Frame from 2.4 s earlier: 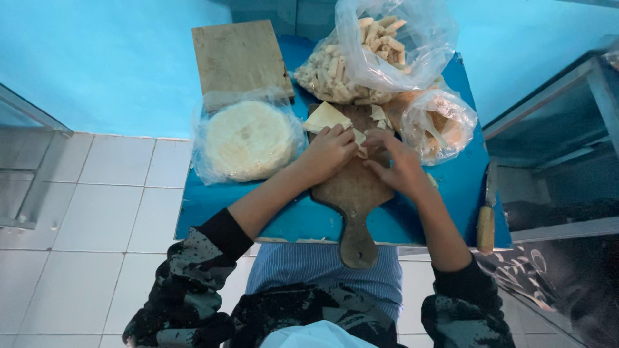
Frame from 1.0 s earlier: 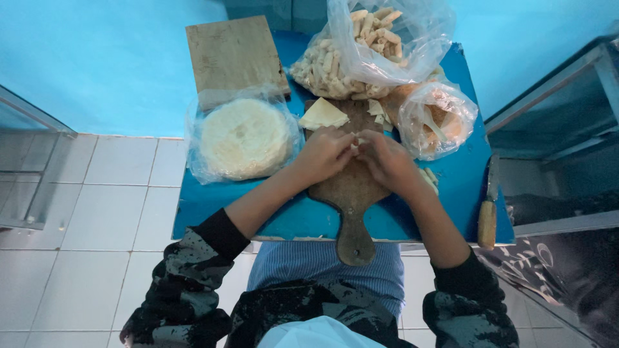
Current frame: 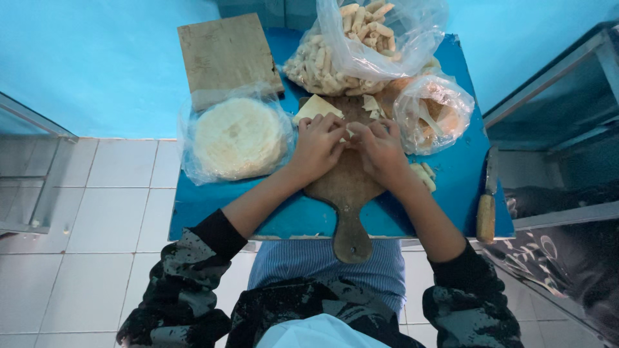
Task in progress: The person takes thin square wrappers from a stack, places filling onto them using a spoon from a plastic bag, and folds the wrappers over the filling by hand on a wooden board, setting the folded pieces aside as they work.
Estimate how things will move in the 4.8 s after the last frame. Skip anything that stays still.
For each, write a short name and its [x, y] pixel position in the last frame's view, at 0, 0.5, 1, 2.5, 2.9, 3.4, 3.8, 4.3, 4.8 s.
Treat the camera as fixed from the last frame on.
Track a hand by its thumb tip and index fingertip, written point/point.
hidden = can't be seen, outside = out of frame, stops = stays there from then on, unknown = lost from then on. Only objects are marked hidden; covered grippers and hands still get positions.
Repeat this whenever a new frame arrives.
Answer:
thin wedge-shaped pastry wrapper: hidden hidden [331, 113] [333, 114] [333, 114] [321, 105] [353, 121] [340, 137] [340, 137]
left hand: [342, 145]/[345, 139] [341, 144]/[341, 138] [331, 123]/[334, 112] [326, 119]/[325, 117] [324, 110]/[326, 102] [317, 83]/[320, 84] [342, 126]/[341, 118] [331, 132]/[337, 131] [324, 117]/[315, 114]
right hand: [359, 146]/[351, 125] [356, 142]/[349, 125] [352, 134]/[344, 103] [351, 132]/[342, 106] [347, 134]/[338, 107] [350, 120]/[356, 96] [369, 119]/[373, 98] [372, 133]/[365, 122] [352, 141]/[336, 124]

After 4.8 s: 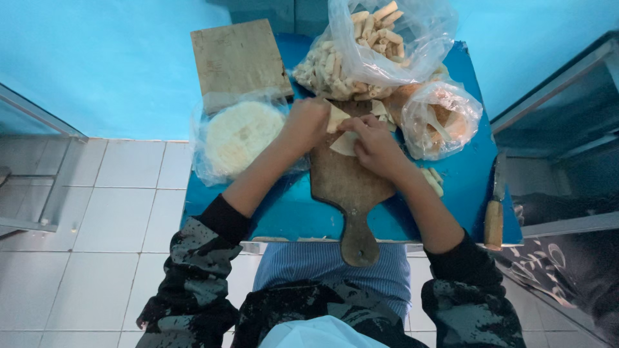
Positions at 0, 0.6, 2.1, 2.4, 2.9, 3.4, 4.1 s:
thin wedge-shaped pastry wrapper: [335, 117] [351, 149] [344, 155] stops
thin wedge-shaped pastry wrapper: hidden hidden hidden hidden hidden [328, 113] [358, 131]
left hand: [331, 121]/[322, 118] [351, 134]/[351, 132] [333, 132]/[329, 126] [337, 133]/[334, 123] [345, 128]/[337, 115] [320, 85]/[318, 84] [347, 135]/[344, 125]
right hand: [359, 145]/[343, 128] [360, 147]/[364, 104] [365, 143]/[353, 127] [367, 137]/[357, 119] [371, 133]/[363, 113] [361, 142]/[344, 123] [375, 133]/[379, 106]

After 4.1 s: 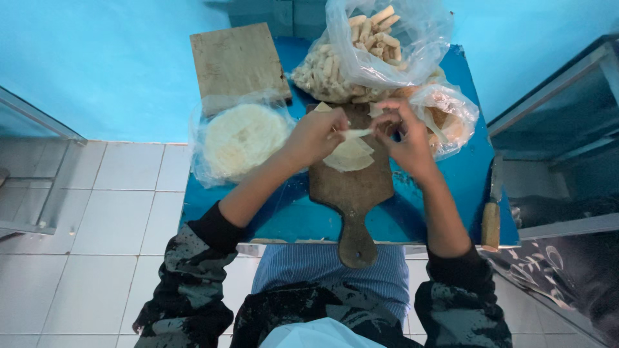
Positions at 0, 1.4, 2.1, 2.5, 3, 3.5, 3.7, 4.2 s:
thin wedge-shaped pastry wrapper: [356, 133] [348, 170] [348, 170] [348, 170] [348, 170] [348, 170] hidden hidden
thin wedge-shaped pastry wrapper: hidden hidden [330, 105] [336, 113] [343, 126] [369, 161] [360, 161] [352, 170]
left hand: [345, 137]/[343, 127] [332, 126]/[328, 126] [320, 102]/[318, 100] [332, 105]/[332, 101] [335, 111]/[334, 104] [335, 117]/[343, 120] [354, 170]/[357, 157] [331, 179]/[336, 179]
right hand: [373, 136]/[377, 109] [362, 143]/[355, 124] [360, 145]/[344, 125] [352, 131]/[362, 110] [360, 141]/[363, 127] [378, 153]/[382, 123] [378, 154]/[380, 124] [382, 184]/[357, 170]

